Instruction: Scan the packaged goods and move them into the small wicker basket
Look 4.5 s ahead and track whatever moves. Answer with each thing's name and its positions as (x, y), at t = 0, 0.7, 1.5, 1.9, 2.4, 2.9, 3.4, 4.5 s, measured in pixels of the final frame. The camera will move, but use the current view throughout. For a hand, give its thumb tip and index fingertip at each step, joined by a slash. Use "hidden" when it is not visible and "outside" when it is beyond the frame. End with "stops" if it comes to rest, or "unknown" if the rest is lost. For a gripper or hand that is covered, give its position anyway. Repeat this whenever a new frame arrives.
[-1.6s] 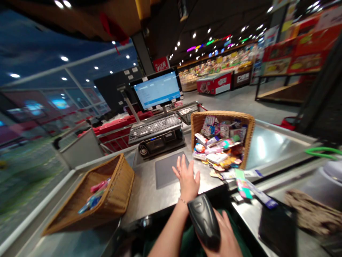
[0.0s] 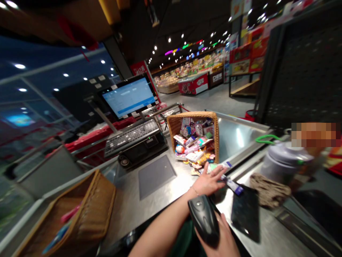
black barcode scanner: (204, 219) (192, 221) (172, 230) (168, 231) (165, 231) (161, 227) (159, 226) (164, 230)
green and pink packaged item: (216, 171) (173, 174) (160, 187) (155, 185) (153, 183) (147, 178) (147, 178) (144, 177)
left hand: (219, 185)/(226, 188) (174, 178)/(170, 171) (155, 194)/(154, 188) (152, 192)/(149, 186) (150, 192)/(147, 185) (144, 185)/(141, 180) (144, 185)/(141, 181) (140, 185)/(138, 180)
right hand: (198, 224)/(201, 208) (190, 227)/(190, 210) (167, 242)/(168, 225) (163, 244)/(163, 227) (158, 242)/(162, 231) (155, 239)/(158, 225) (152, 236)/(156, 226) (159, 243)/(160, 225)

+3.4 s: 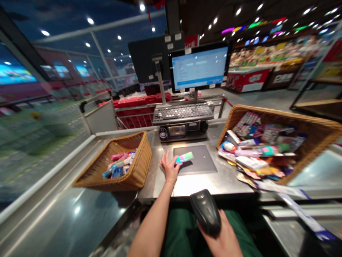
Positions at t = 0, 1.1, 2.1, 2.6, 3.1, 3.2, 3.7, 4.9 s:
black barcode scanner: (206, 212) (204, 217) hidden hidden (194, 220) (193, 221) (189, 224) (191, 222)
green and pink packaged item: (184, 158) (183, 156) (179, 150) (175, 148) (172, 145) (171, 144) (160, 141) (121, 167)
left hand: (179, 163)/(178, 157) (177, 161)/(176, 156) (172, 156)/(170, 151) (168, 155)/(166, 149) (163, 153)/(161, 147) (162, 153)/(159, 147) (151, 152)/(147, 146) (144, 153)/(137, 144)
right hand: (201, 218)/(199, 209) (199, 225)/(198, 209) unknown

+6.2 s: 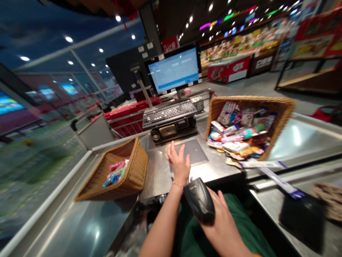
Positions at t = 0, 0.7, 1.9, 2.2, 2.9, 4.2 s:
black barcode scanner: (199, 200) (217, 198) (242, 198) (244, 199) (242, 199) (224, 196)
white and purple toothbrush package: (263, 164) (263, 164) (263, 164) (263, 164) (267, 167) (197, 148)
left hand: (186, 156)/(184, 146) (212, 156)/(213, 145) (252, 162)/(250, 162) (256, 163)/(255, 161) (257, 163)/(255, 162) (190, 154)/(189, 151)
right hand: (199, 210)/(194, 190) (215, 206)/(212, 187) (237, 202)/(237, 188) (238, 203)/(239, 188) (237, 203)/(237, 190) (220, 203)/(220, 189)

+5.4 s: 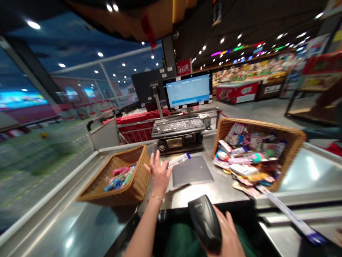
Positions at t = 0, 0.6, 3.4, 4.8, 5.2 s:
white and purple toothbrush package: (178, 160) (164, 161) (126, 172) hidden hidden
left hand: (171, 167)/(169, 164) (158, 168)/(156, 167) (138, 174)/(135, 168) (176, 172)/(175, 164) (191, 170)/(190, 162)
right hand: (205, 232)/(202, 211) (199, 234)/(195, 212) unknown

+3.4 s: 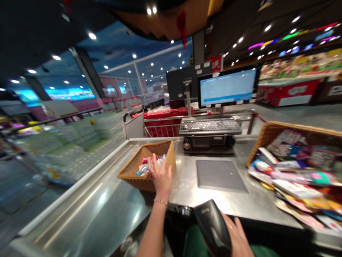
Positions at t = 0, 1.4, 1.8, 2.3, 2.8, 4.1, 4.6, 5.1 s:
black barcode scanner: hidden (235, 234) (250, 238) (267, 247) (287, 254) outside outside outside
long white and purple toothbrush package: outside outside outside outside outside outside outside (281, 187)
left hand: (168, 166)/(166, 160) (206, 171)/(206, 163) (224, 174)/(223, 165) (248, 180)/(249, 171) (274, 190)/(276, 181) outside (320, 214)/(326, 214) (259, 188)/(259, 190)

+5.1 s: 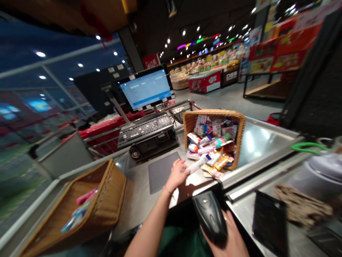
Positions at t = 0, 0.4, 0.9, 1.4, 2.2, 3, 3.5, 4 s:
black barcode scanner: (210, 217) (205, 218) (199, 222) (193, 225) (180, 229) (169, 234) (163, 237) (159, 240)
long white and purple toothbrush package: (199, 163) (183, 168) (174, 171) (167, 171) (149, 177) (135, 181) (128, 183) (119, 186)
left hand: (189, 172)/(190, 172) (175, 176)/(177, 177) (165, 179)/(167, 179) (159, 179)/(161, 179) (142, 185)/(145, 187) (127, 191)/(131, 193) (119, 193)/(124, 193) (109, 198)/(114, 198)
right hand: (204, 224)/(205, 207) (199, 226)/(199, 208) (197, 231)/(195, 214) (194, 237)/(188, 213) (180, 242)/(178, 222) (171, 246)/(164, 225) (166, 250)/(159, 228) (163, 252)/(154, 231)

